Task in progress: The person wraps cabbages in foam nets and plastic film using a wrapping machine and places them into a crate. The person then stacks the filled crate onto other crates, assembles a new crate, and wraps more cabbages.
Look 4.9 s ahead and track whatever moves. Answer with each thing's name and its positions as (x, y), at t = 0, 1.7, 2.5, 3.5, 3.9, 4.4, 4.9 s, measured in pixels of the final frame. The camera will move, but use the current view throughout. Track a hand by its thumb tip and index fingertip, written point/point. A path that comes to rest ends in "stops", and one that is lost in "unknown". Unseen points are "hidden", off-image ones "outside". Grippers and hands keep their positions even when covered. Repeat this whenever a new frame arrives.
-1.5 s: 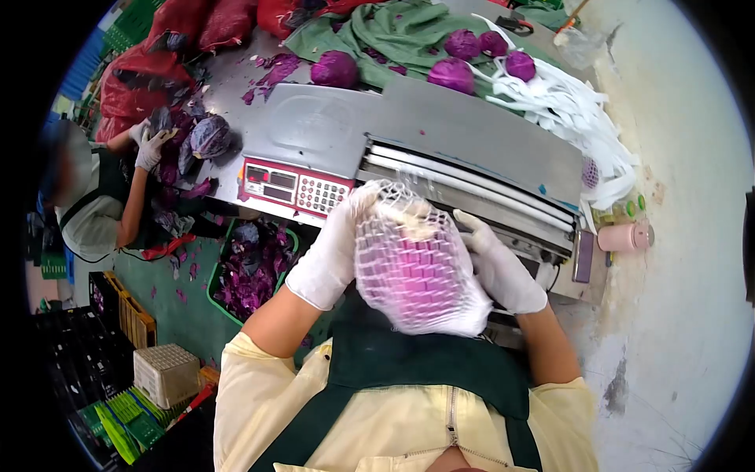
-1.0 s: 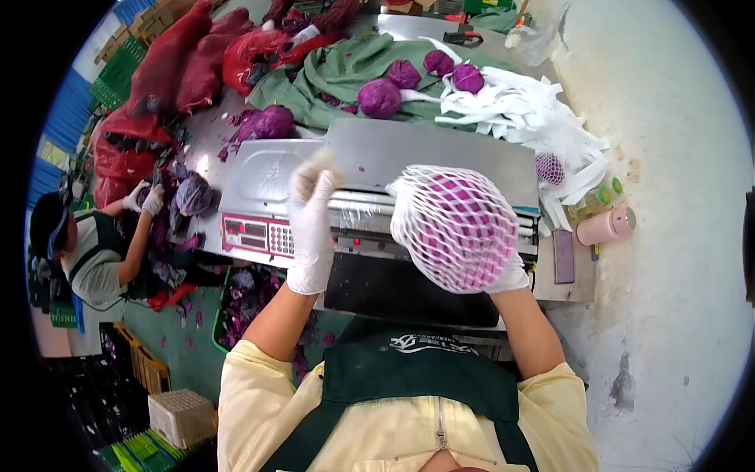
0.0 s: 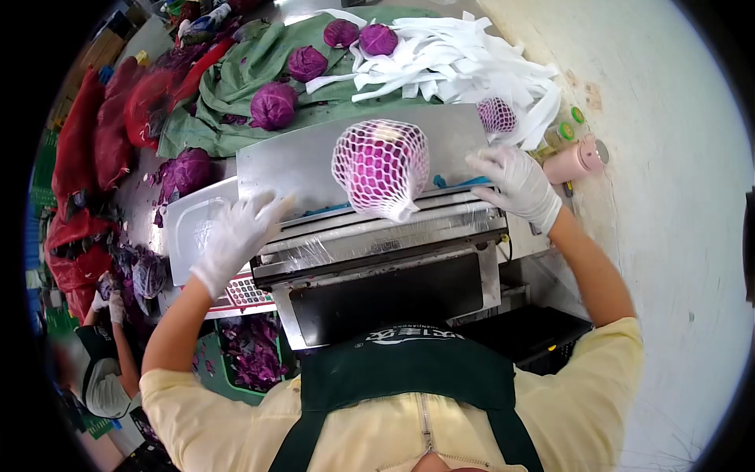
red cabbage in white foam net: (381, 165) (409, 330) (432, 355) (406, 429) (585, 380) (565, 346) hidden
left hand: (273, 225)/(291, 190) (362, 330)/(390, 331) (367, 373)/(374, 373) (451, 393)/(456, 390) (570, 360)/(568, 354) (496, 369)/(495, 364) (232, 291)/(211, 267)
right hand: (477, 185)/(472, 154) (445, 318)/(420, 302) (475, 356)/(473, 348) (486, 455)/(479, 392) (605, 388)/(604, 371) (585, 350)/(582, 341) (508, 318)/(517, 307)

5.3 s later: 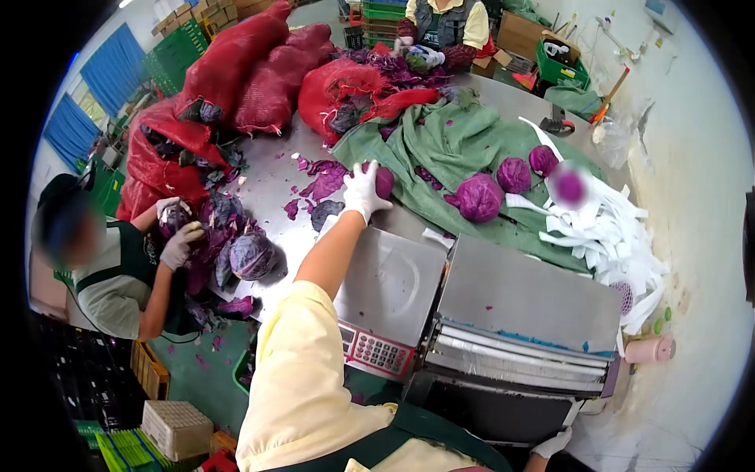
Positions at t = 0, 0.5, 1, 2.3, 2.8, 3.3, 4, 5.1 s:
red cabbage: (375, 183) (385, 193) (436, 252) (377, 285) (377, 285) (377, 285) (351, 334) outside
white foam net sleeve: hidden hidden hidden (611, 445) outside (419, 426) (357, 321) outside
left hand: (389, 206)/(373, 163) (393, 219)/(384, 165) (448, 290)/(470, 239) (604, 455)/(609, 445) (511, 458)/(511, 460) (380, 412)/(385, 404) (325, 305)/(351, 303) (527, 454)/(542, 454)
right hand: (570, 428)/(567, 423) (571, 420)/(567, 415) (606, 406)/(609, 403) (632, 420)/(627, 415) (522, 460)/(518, 446) (422, 396)/(426, 383) (377, 302)/(370, 297) (567, 454)/(545, 454)

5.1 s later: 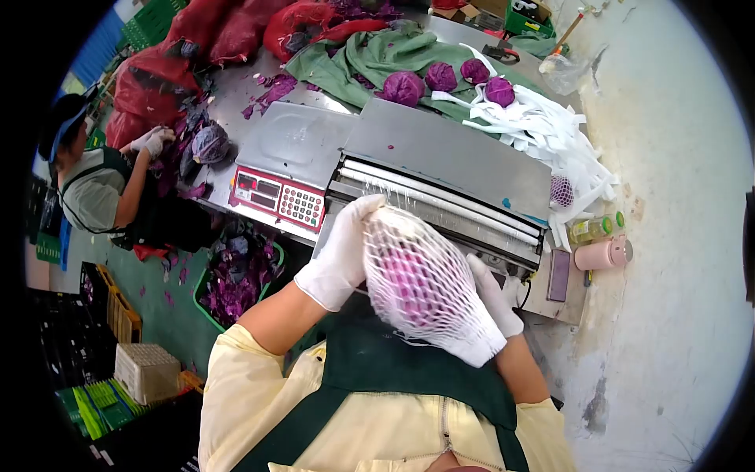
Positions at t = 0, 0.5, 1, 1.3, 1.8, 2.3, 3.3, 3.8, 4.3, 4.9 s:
red cabbage: (412, 278) (471, 122) (480, 128) (473, 127) (496, 142) (496, 142) (476, 213) (449, 268) (429, 313) (408, 326)
white foam net sleeve: (425, 286) (473, 133) (481, 137) (471, 133) (498, 145) (498, 145) (478, 210) (451, 268) (431, 311) (412, 327)
left hand: (386, 201)/(407, 209) (430, 97)/(450, 107) (458, 98)/(462, 104) (458, 89)/(469, 95) (459, 111)/(459, 95) (431, 171)/(443, 168) (481, 150)/(483, 193) (392, 271)/(396, 269) (374, 279)/(376, 291) (490, 282)/(485, 266)
right hand: (464, 253)/(435, 250) (510, 116)/(485, 102) (505, 104)/(499, 109) (510, 115)/(495, 114) (549, 156)/(551, 152) (542, 208)/(542, 201) (525, 230)/(496, 214) (513, 287)/(492, 283) (492, 325)/(484, 334) (419, 285)/(414, 267)

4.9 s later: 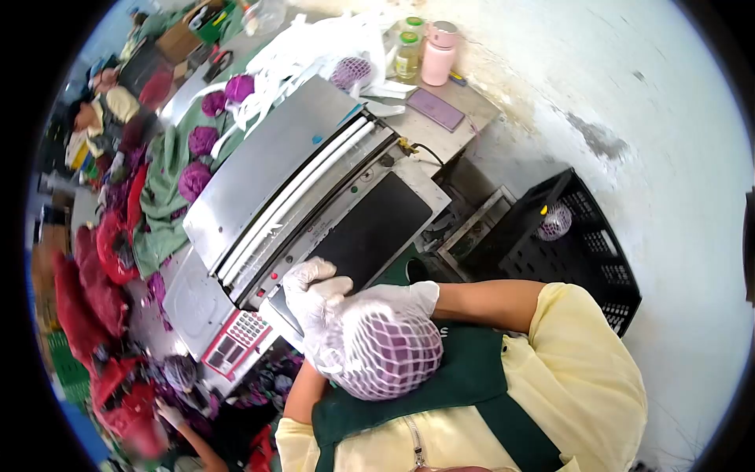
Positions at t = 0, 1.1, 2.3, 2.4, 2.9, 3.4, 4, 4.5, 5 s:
red cabbage: (387, 350) (578, 228) hidden hidden hidden hidden hidden hidden hidden
red cabbage: (195, 182) (195, 182) (189, 209) (195, 205) (155, 247) (182, 324) (198, 345) stops
white foam net sleeve: (387, 350) (579, 227) hidden hidden hidden hidden hidden hidden hidden
white foam net sleeve: hidden hidden hidden hidden hidden hidden (247, 228) (289, 301) (301, 361)
left hand: (351, 293)/(343, 277) (525, 239)/(525, 243) (186, 204)/(164, 209) (194, 195)/(171, 199) (153, 248)/(130, 235) (181, 321)/(149, 317) (261, 267)/(235, 247) (272, 323)/(275, 312) (234, 362)/(230, 357)
right hand: (354, 321)/(335, 318) (609, 225)/(593, 217) (429, 214)/(430, 214) (422, 214)/(420, 217) (347, 128)/(348, 120) (279, 86)/(286, 84) (249, 226)/(219, 207) (241, 254)/(241, 262) (243, 337)/(243, 341)

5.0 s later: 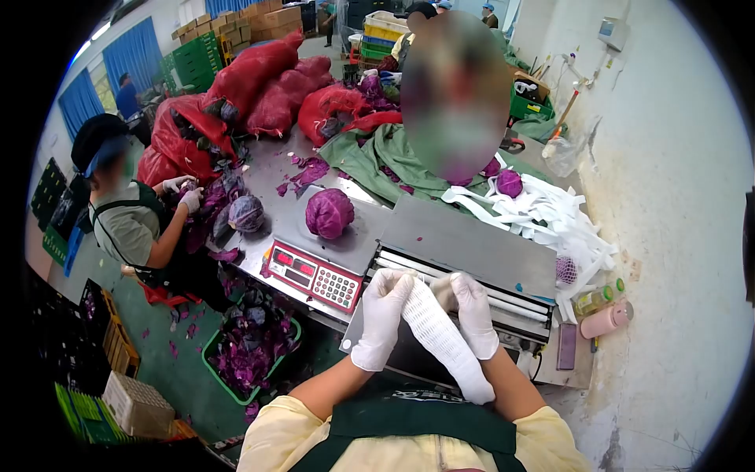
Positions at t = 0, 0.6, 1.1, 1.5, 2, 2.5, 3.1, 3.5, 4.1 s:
red cabbage: (329, 214) (329, 214) (329, 214) (318, 253) (379, 333) (491, 352) (500, 232) (502, 233) (496, 225)
white foam net sleeve: (442, 336) (395, 285) (324, 202) (313, 262) (392, 328) (493, 350) (498, 238) (500, 238) (493, 231)
left hand: (410, 280)/(410, 274) (368, 301)/(376, 308) (299, 217)/(297, 222) (288, 233)/(311, 232) (346, 274)/(385, 286) (455, 280)/(469, 267) (495, 199)/(497, 210) (489, 203)/(493, 213) (512, 204)/(506, 198)
right hand: (440, 284)/(428, 283) (393, 224)/(390, 220) (342, 196)/(348, 209) (336, 220)/(331, 224) (431, 294)/(408, 287) (525, 328)/(503, 321) (522, 212)/(512, 213) (524, 210)/(512, 210) (523, 202)/(518, 204)

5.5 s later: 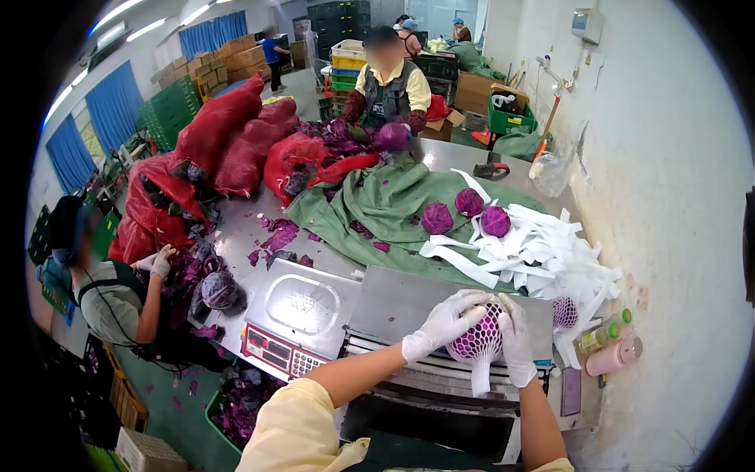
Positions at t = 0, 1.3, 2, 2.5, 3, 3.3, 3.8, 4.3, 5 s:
red cabbage: (477, 332) (471, 345) (476, 321) (445, 459) (439, 462) (447, 462) outside outside outside
white foam net sleeve: (478, 337) (472, 349) (479, 324) (445, 458) (439, 461) (449, 462) outside outside outside
left hand: (482, 308)/(486, 299) (408, 383)/(411, 378) (469, 348)/(473, 292) (444, 434)/(455, 457) (370, 467)/(372, 468) (379, 441)/(385, 453) (429, 471)/(437, 471) outside outside
right hand: (498, 317)/(504, 299) (517, 401)/(517, 399) (484, 349)/(495, 299) (475, 471)/(462, 444) outside (520, 466)/outside outside/(437, 468) outside/(386, 469) outside

